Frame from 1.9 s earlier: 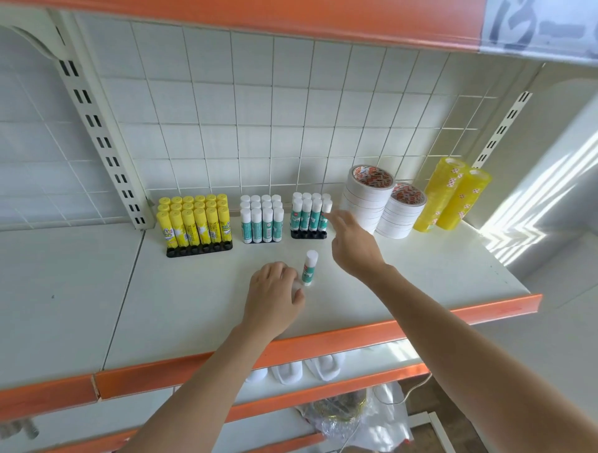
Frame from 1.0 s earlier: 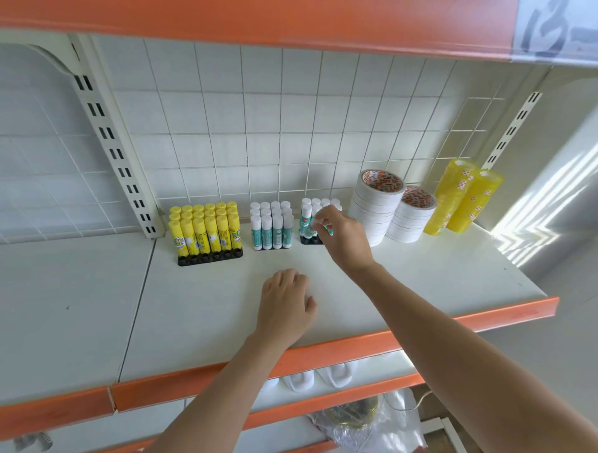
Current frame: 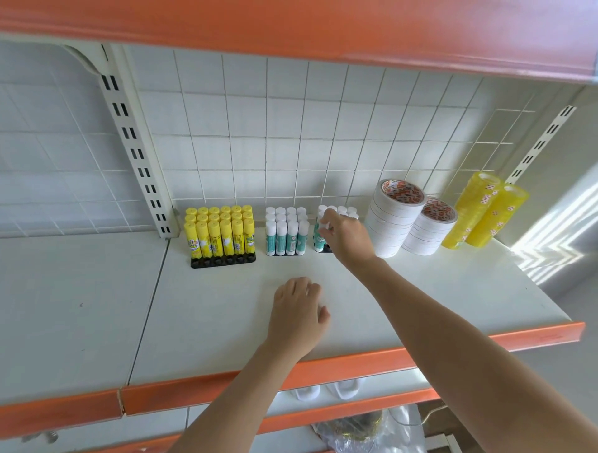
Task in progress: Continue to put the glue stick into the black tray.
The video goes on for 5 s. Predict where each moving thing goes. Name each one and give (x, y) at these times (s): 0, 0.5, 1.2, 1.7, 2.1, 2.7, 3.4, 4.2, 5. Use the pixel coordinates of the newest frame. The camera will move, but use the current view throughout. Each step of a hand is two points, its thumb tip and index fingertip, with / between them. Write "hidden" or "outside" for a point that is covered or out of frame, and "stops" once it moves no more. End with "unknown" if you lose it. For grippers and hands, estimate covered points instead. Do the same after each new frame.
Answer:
green and white glue stick: hidden hidden hidden (521, 9) (521, 9) (521, 9) (535, 8) outside outside
green and white glue stick: hidden hidden hidden (567, 13) (567, 13) (567, 13) (577, 7) outside outside
left hand: (319, 309)/(314, 301) (319, 308)/(313, 302) (326, 308)/(318, 296) (557, 299)/(531, 274) unknown
right hand: (325, 227)/(326, 223) (326, 228)/(326, 226) (360, 281)/(357, 252) (588, 305)/(562, 260) outside outside outside/(580, 2) outside outside

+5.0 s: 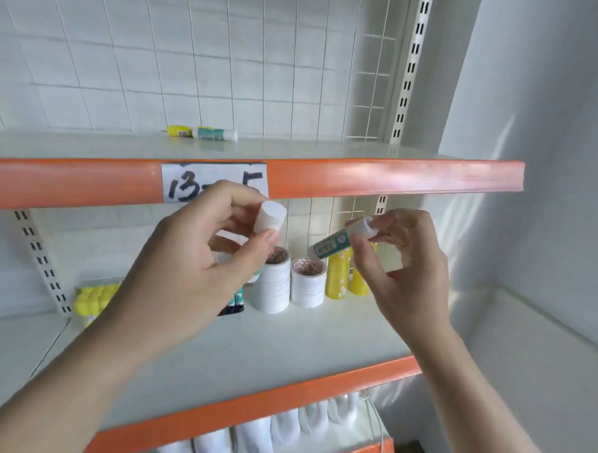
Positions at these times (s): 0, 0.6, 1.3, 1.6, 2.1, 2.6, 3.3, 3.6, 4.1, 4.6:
green and white glue stick: (264, 234) (187, 339) (208, 345) (211, 346) (211, 346) (211, 346) (211, 346) (211, 346) (222, 330) (231, 303)
green and white glue stick: (340, 240) (242, 333) (235, 336) (236, 330) (226, 305) stops
left hand: (282, 231)/(279, 214) (189, 331)/(185, 327) (208, 347)/(205, 338) (208, 359)/(206, 346) (186, 370)/(185, 372) (188, 377)/(185, 370) (189, 376)/(186, 370) (191, 372)/(189, 366) (187, 379)/(184, 373) (187, 371)/(187, 371)
right hand: (358, 232)/(383, 220) (238, 329)/(243, 318) (229, 328)/(233, 324) (230, 323)/(235, 318) (222, 298)/(227, 293) (219, 297)/(223, 294) (227, 300)/(217, 287) (212, 314)/(212, 309) (217, 326)/(222, 318) (233, 303)/(233, 299)

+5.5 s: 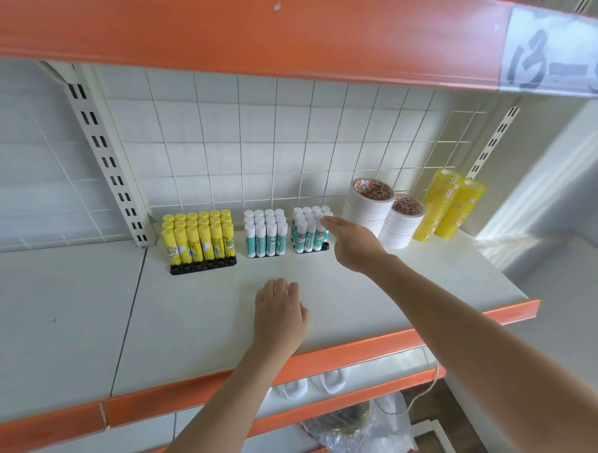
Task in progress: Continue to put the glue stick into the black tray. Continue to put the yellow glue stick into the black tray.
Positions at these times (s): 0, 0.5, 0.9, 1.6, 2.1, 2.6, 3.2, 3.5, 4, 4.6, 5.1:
green and white glue stick: hidden (358, 4) (358, 4) (358, 4) (358, 4) (364, 0) (379, 9) outside outside (363, 270) (288, 284)
yellow glue stick: hidden outside outside outside outside outside outside outside hidden (308, 268) (246, 284)
left hand: (293, 319)/(290, 306) (295, 306)/(287, 295) (347, 302)/(335, 298) outside outside outside outside outside unknown
right hand: (346, 240)/(322, 220) (347, 256)/(334, 231) (396, 288)/(381, 259) outside (404, 6)/outside (382, 8)/outside outside/(399, 1) outside outside (375, 259)/(392, 247) (292, 274)/(293, 272)

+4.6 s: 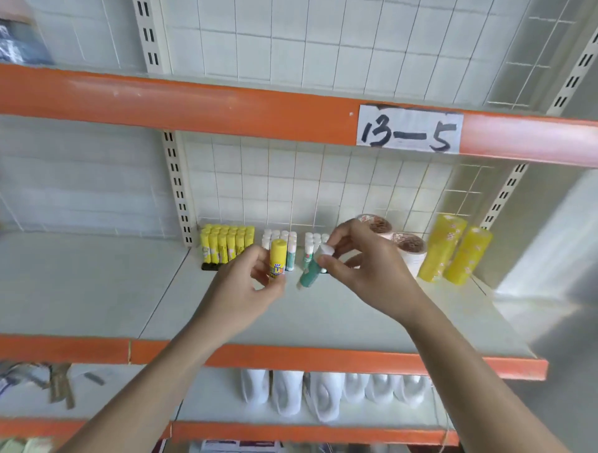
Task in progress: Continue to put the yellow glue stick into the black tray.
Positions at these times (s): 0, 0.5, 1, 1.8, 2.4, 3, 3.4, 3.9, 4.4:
green and white glue stick: (315, 267) (281, 288) (281, 285) (285, 279) (285, 279) (285, 279) (285, 279) (285, 279) (281, 284)
yellow glue stick: (278, 262) (250, 283) (245, 293) (232, 284) (207, 255) stops
left hand: (282, 276)/(278, 272) (248, 290)/(246, 287) (243, 297)/(239, 296) (213, 301)/(217, 296) (203, 319)/(202, 315) (204, 323)/(201, 314) (204, 323)/(201, 316) (203, 321)/(201, 316) (202, 318)/(204, 313)
right hand: (319, 257)/(331, 249) (285, 279)/(284, 277) (281, 273)/(284, 275) (232, 275)/(235, 272) (205, 248)/(208, 244) (217, 256)/(206, 250) (211, 248)/(204, 244) (222, 258)/(206, 241) (277, 282)/(283, 273)

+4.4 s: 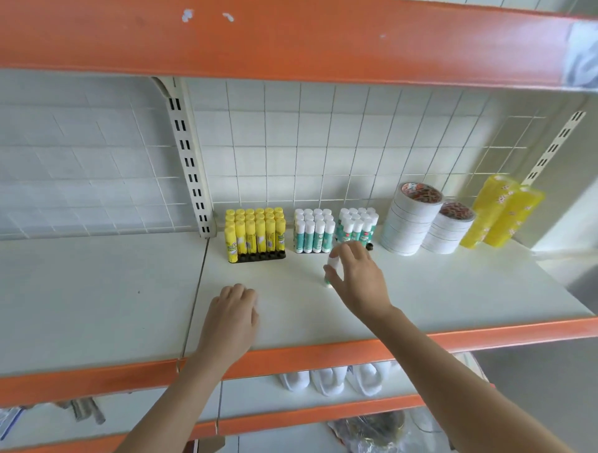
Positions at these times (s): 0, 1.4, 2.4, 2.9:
green and white glue stick: (331, 270) (386, 239) (375, 236) (376, 237)
left hand: (247, 317)/(249, 312) (375, 309)/(368, 304) (392, 320)/(368, 304) (391, 319)/(367, 306)
right hand: (328, 268)/(335, 259) (389, 237)/(393, 232) (393, 235)/(380, 226) (392, 233)/(380, 226)

